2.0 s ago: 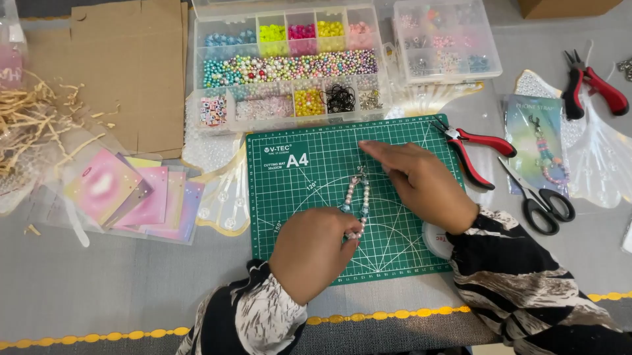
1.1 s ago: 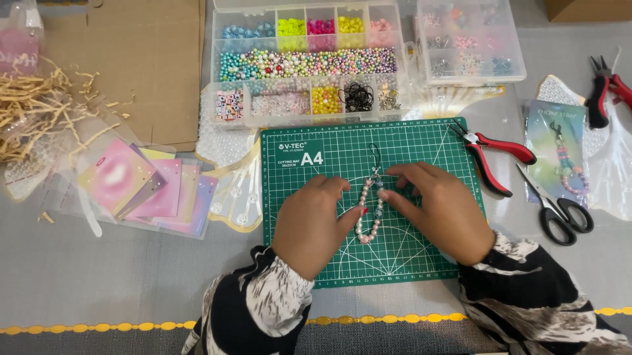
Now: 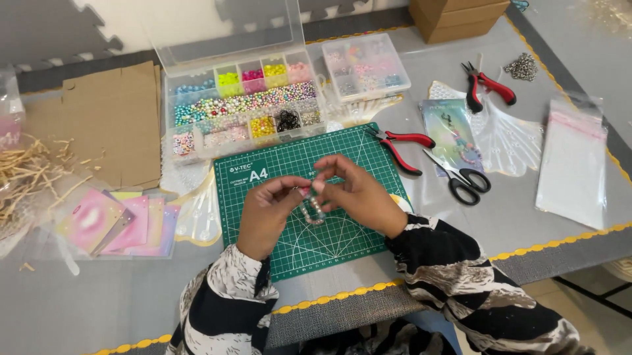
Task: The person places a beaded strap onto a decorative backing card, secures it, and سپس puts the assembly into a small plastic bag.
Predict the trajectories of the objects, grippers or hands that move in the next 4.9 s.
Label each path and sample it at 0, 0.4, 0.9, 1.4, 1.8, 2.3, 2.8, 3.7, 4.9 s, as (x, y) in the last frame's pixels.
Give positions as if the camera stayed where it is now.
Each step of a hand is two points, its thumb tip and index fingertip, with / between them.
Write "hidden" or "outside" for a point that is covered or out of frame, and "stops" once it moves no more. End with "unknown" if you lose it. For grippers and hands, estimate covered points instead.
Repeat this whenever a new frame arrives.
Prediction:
pastel beaded strap: (312, 207) (299, 228) (299, 228) (300, 220) stops
pink and yellow heart card in clear sleeve: (91, 219) (91, 219) (91, 219) (91, 219) (89, 215) (76, 217) (89, 202) (293, 169) (213, 207)
purple heart card in clear sleeve: (120, 225) (120, 225) (120, 225) (126, 217) (129, 212) (118, 216) (125, 213) (102, 218) (13, 250)
left hand: (309, 190)/(311, 178) (303, 210)/(301, 187) (303, 231)/(304, 205) (153, 215)/(129, 197) (76, 236)/(43, 227) (33, 222)/(33, 223) (30, 196)/(14, 194) (112, 239)/(101, 218) outside
right hand: (318, 188)/(315, 166) (314, 196)/(306, 181) (300, 181)/(293, 175) (307, 170)/(301, 166) (310, 167)/(305, 163) (312, 170)/(305, 165) (311, 156)/(304, 149) (309, 170)/(319, 175) (228, 207)/(226, 190)

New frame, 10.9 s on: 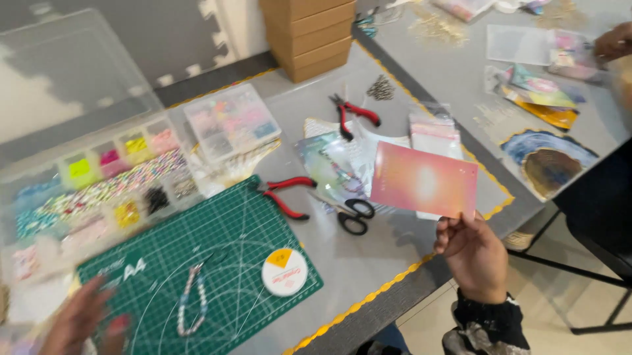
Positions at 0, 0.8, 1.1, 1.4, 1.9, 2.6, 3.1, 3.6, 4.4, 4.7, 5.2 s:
pastel beaded strap: (192, 301) (192, 301) (192, 301) (203, 301) (192, 301) (135, 313) (84, 332) outside (187, 314) (205, 298) (227, 323)
pink-orange key chain backing card: (425, 180) (370, 240) (393, 230) (395, 223) (408, 223) (251, 217) (150, 286) (145, 303) (114, 307) (187, 274) (165, 289)
purple-yellow phone strap backing card: hidden (355, 255) (377, 249) (369, 239) stops
long purple backing card: hidden (346, 261) (362, 250) (357, 246) (353, 256) stops
right hand: (468, 215)/(455, 224) (394, 264)/(402, 243) (416, 245)/(428, 233) (412, 245)/(432, 236) (430, 243)/(435, 242) (275, 249)/(265, 242) (192, 302)/(200, 301) (193, 308)/(204, 308) (185, 324)/(186, 320) (208, 290)/(207, 291) (188, 294)/(193, 292)

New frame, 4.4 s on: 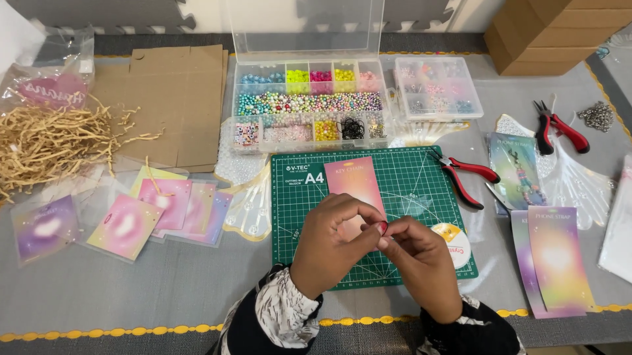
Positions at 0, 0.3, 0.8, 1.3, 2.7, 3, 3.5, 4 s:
pastel beaded strap: (392, 232) (405, 227) (429, 258) hidden hidden hidden hidden hidden
pink-orange key chain backing card: (355, 195) (367, 200) (364, 203) (355, 222) (367, 227) stops
left hand: (386, 226)/(384, 229) (351, 193)/(313, 163) (351, 195)/(344, 168) (357, 194)/(361, 189) (364, 188)/(373, 192) (359, 189)/(370, 183) (361, 191)/(372, 185) (361, 197)/(363, 198)
right hand: (381, 239)/(378, 236) (413, 221)/(408, 222) (398, 216)/(400, 217) (381, 199)/(376, 201) (379, 197)/(380, 200) (379, 197)/(380, 196) (380, 192)/(377, 196) (371, 195)/(367, 200)

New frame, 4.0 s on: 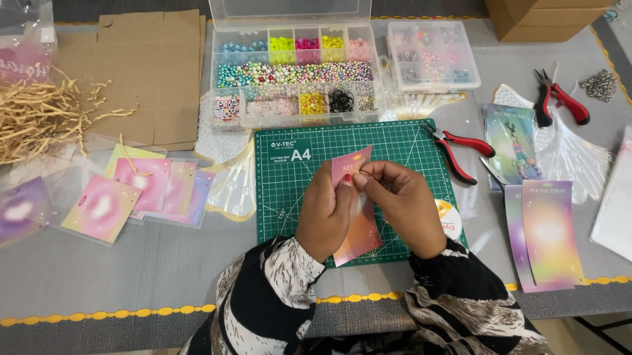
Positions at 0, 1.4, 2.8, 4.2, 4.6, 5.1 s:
pink-orange key chain backing card: (357, 207) (355, 202) (360, 206) (357, 216) stops
left hand: (347, 175)/(350, 177) (340, 173)/(346, 166) (344, 180)/(349, 169) (350, 188)/(359, 174) (358, 188)/(367, 176) (356, 186)/(368, 174)
right hand: (358, 173)/(354, 179) (370, 172)/(368, 167) (366, 172)/(373, 159) (367, 185)/(376, 168) (372, 188)/(382, 178) (367, 183)/(370, 189)

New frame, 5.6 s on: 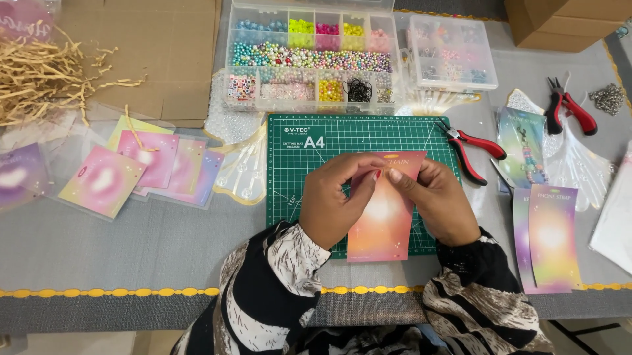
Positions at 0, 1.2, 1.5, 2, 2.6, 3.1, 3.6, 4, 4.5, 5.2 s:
pink-orange key chain backing card: (383, 206) (402, 186) (397, 184) (402, 180) (403, 190) (402, 176) (394, 174) (398, 174) (402, 185) (400, 179)
left hand: (374, 171)/(386, 159) (386, 180)/(392, 179) (378, 175)/(384, 176) (383, 176)/(389, 176) (392, 190)/(393, 186) (382, 176)/(382, 178) (376, 172)/(378, 172) (381, 174)/(382, 175) (386, 182)/(395, 183) (384, 188)/(383, 182)
right hand: (390, 169)/(390, 180) (390, 192)/(397, 188) (398, 188)/(396, 187) (403, 179)/(401, 180) (408, 188)/(406, 188) (401, 186)/(401, 181) (407, 185)/(444, 197) (403, 178)/(407, 186) (405, 175)/(420, 181) (398, 183)/(415, 183)

